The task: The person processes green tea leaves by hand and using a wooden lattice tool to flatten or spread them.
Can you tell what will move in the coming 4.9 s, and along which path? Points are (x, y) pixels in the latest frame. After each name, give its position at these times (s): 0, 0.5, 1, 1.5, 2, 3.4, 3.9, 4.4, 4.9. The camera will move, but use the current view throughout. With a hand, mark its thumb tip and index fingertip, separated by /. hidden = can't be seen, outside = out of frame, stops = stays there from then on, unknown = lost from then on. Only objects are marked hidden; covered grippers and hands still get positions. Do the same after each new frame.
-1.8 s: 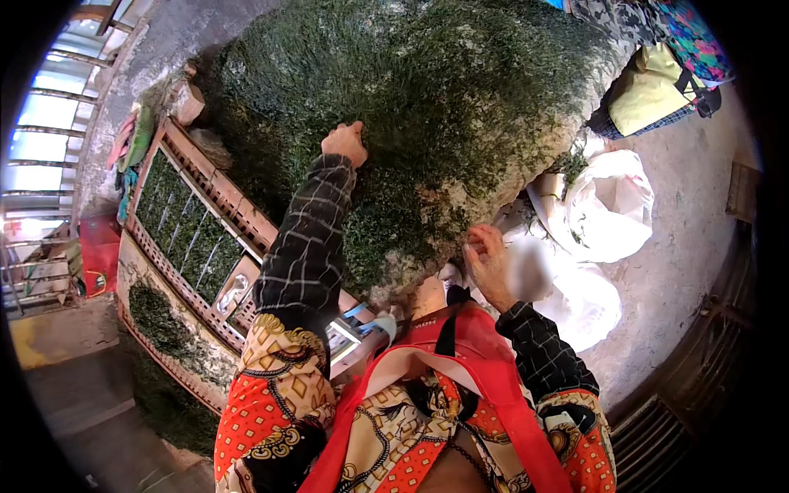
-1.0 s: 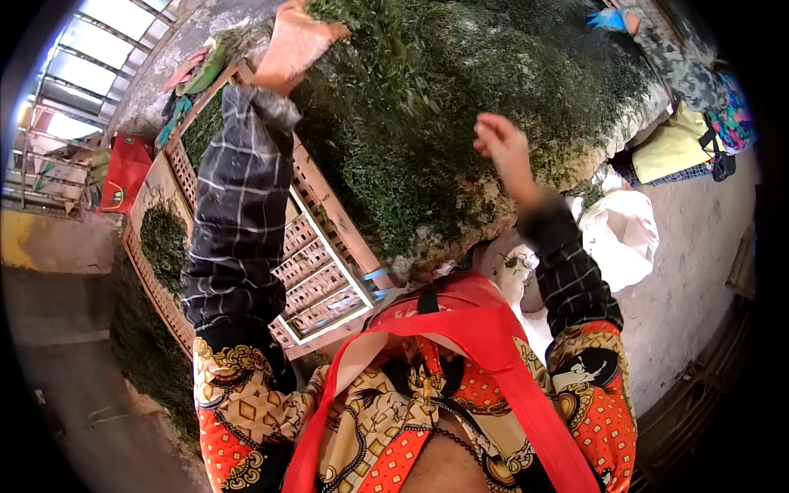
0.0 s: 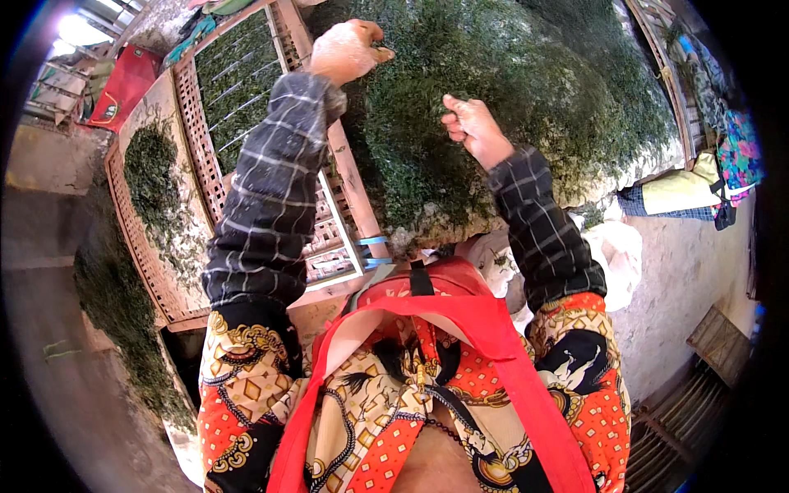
bunch of green tea leaves: (422, 81) (453, 41) (445, 73) (350, 141) (280, 192) (356, 144) (333, 156) (320, 165) (331, 161)
small clump of green tea leaves: hidden hidden hidden hidden hidden hidden hidden (550, 112) (591, 116)
left hand: (389, 53)/(379, 35) (482, 100)/(486, 90) (432, 37)/(417, 29) (302, 134)/(364, 116) (237, 181)/(243, 182) (316, 186)/(319, 159) (342, 184)/(336, 155) (328, 196)/(323, 165) (341, 190)/(337, 160)
right hand: (444, 96)/(447, 105) (466, 4)/(455, 3) (466, 50)/(458, 57) (342, 107)/(348, 112) (292, 189)/(310, 181) (413, 118)/(420, 111) (544, 133)/(564, 114) (546, 122)/(552, 102) (589, 118)/(591, 108)

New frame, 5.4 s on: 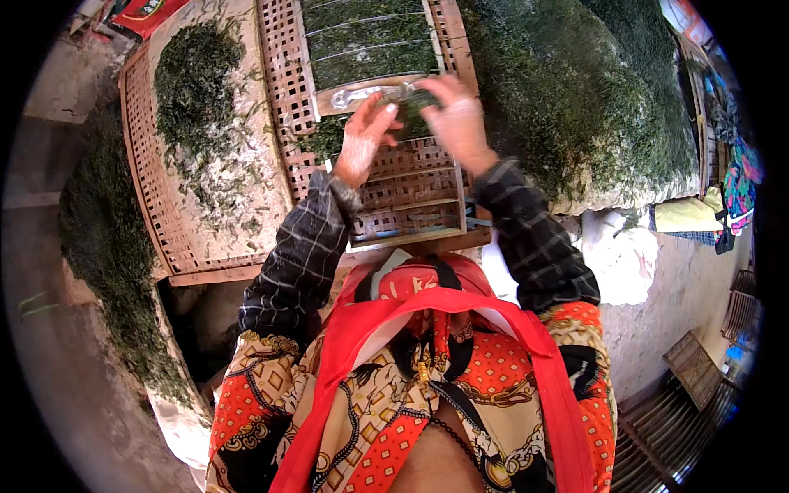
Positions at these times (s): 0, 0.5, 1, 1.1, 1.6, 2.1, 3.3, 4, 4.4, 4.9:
small clump of green tea leaves: (413, 101) (376, 126) (375, 129) hidden hidden hidden hidden hidden hidden hidden
left hand: (390, 108)/(386, 95) (371, 141)/(368, 125) (340, 159)/(343, 139) (331, 152)/(332, 136) (310, 152)/(309, 125) (354, 145)/(337, 124) (350, 163)/(343, 137) (441, 158)/(440, 121) (439, 158)/(441, 139) (418, 160)/(425, 126)
right hand: (423, 105)/(421, 84) (387, 137)/(385, 121) (431, 124)/(424, 106) (374, 146)/(371, 123) (337, 171)/(331, 144) (359, 151)/(353, 140) (371, 135)/(373, 138) (455, 122)/(451, 105) (390, 127)/(389, 114) (451, 115)/(452, 104)

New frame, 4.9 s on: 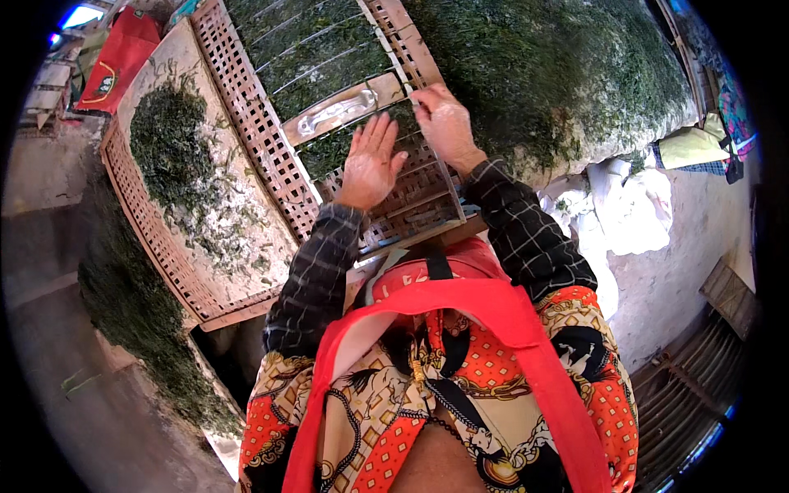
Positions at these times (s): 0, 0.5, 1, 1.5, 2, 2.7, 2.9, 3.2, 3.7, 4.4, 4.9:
wooden press block with metal handle: (341, 110) (334, 113) (364, 133) (386, 132) stops
bunch of green tea leaves: (355, 142) (363, 104) stops
bunch of green tea leaves: hidden hidden hidden hidden (514, 49) outside (630, 6) outside (576, 13) (528, 58) (599, 6)
left hand: (399, 159)/(396, 125) (304, 148)/(297, 133) (328, 156)/(318, 141) (524, 84)/(527, 46) (514, 62)/(506, 30) (625, 17)/(618, 14) outside outside (523, 132)/(534, 91) (517, 62)/(518, 35) outside
right hand: (419, 106)/(416, 95) (331, 120)/(325, 106) (344, 154)/(340, 145) (489, 171)/(491, 147) (585, 141)/(585, 133) (668, 42)/(653, 21) (658, 17)/(632, 5) (599, 43)/(583, 43) (615, 8)/(609, 13) (610, 57)/(600, 58) (633, 15)/(612, 4)

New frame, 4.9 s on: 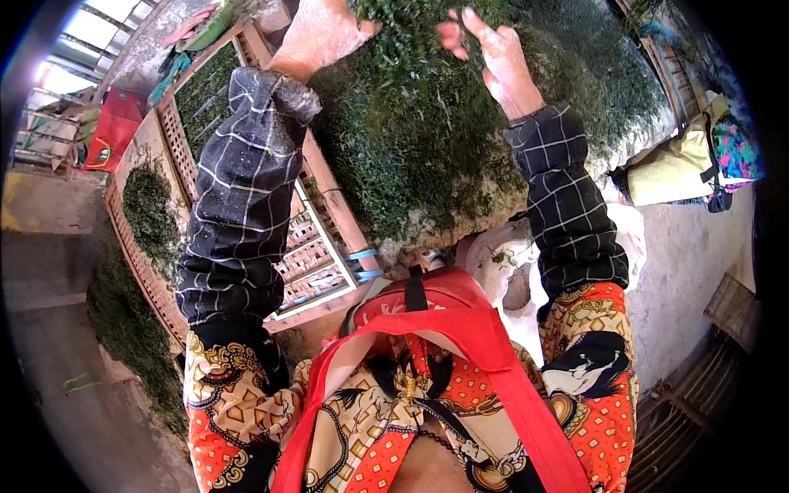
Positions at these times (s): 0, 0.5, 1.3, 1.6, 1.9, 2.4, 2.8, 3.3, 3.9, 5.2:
bunch of green tea leaves: (407, 37) (398, 75) (440, 77) (439, 57) (458, 23) outside (496, 58) (423, 165) (272, 232) (314, 232)
left hand: (390, 18)/outside (382, 64)/(383, 29) (442, 97)/(430, 46) (447, 82)/(449, 77) (434, 122)/(434, 120) (400, 90)/(405, 52) (474, 142)/(459, 151) (392, 149)/(398, 168) (250, 207)/(262, 193) (310, 262)/(304, 238)
right hand: (469, 18)/(451, 17) (391, 102)/(398, 112) (441, 44)/(429, 47) (437, 11)/(420, 27) outside unknown

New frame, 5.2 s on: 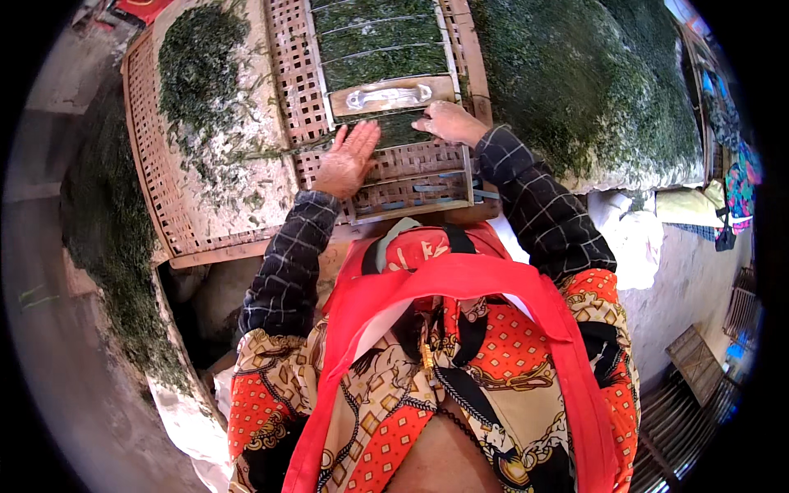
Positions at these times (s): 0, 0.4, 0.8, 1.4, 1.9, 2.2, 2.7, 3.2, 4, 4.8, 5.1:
small clump of green tea leaves: hidden hidden hidden (602, 120) (590, 126) (611, 147) (515, 93) (370, 136) hidden hidden hidden
left hand: (374, 161)/(381, 131) (366, 157)/(378, 130) (404, 167)/(409, 132) (392, 177)/(396, 137) (394, 183)/(397, 142) (407, 178)/(414, 136) (405, 131)/(403, 110) (356, 153)/(351, 131) (319, 162)/(318, 131) (326, 145)/(322, 123) (348, 175)/(346, 145)
right hand: (417, 124)/(435, 128) (467, 112)/(470, 108) (511, 110)/(514, 106) (593, 122)/(597, 113) (589, 132)/(592, 117) (610, 149)/(614, 136) (516, 103)/(520, 84) (390, 146)/(392, 126) (348, 170)/(341, 141) (360, 150)/(359, 142) (378, 156)/(372, 149)

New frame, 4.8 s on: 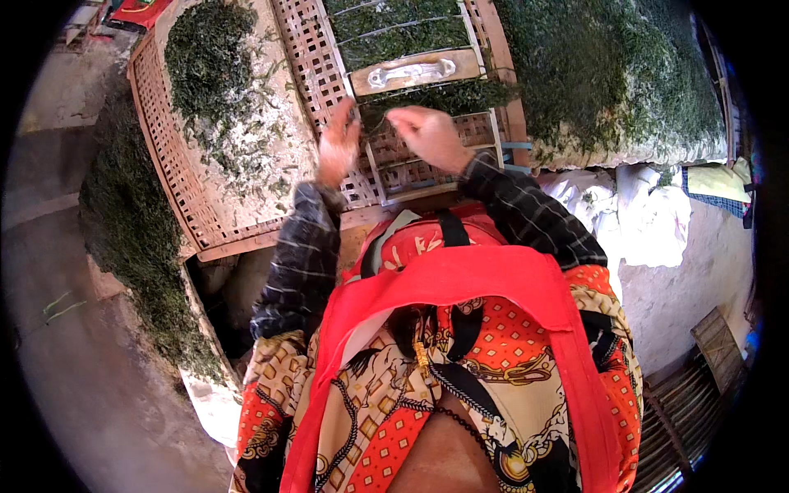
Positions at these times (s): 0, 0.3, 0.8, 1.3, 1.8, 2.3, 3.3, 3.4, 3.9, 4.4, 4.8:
wooden press block with metal handle: (413, 73) (413, 73) (413, 73) (413, 73) (413, 73) (413, 73) (410, 115) (424, 115) stops
bunch of green tea leaves: (425, 102) (430, 100) (433, 99) (424, 106) (407, 108) (417, 106) hidden hidden hidden hidden hidden
bunch of green tea leaves: hidden hidden hidden hidden hidden hidden hidden hidden (573, 38) (655, 5) (661, 30)
left hand: (360, 120)/(353, 98) (382, 151)/(379, 120) (398, 144)/(395, 112) (476, 136)/(478, 96) (477, 138)/(483, 119) (448, 139)/(454, 105) (507, 89)/(508, 65) (545, 106)/(555, 78) (564, 9)/(572, 4) unknown
right hand: (397, 124)/(394, 115) (415, 129)/(409, 122) (426, 125)/(420, 110) (500, 95)/(495, 77) (426, 109)/(429, 90) (463, 88)/(461, 74) (451, 141)/(453, 113) (492, 156)/(496, 127) (614, 131)/(618, 121) (688, 58)/(674, 40) (693, 40)/(657, 9)

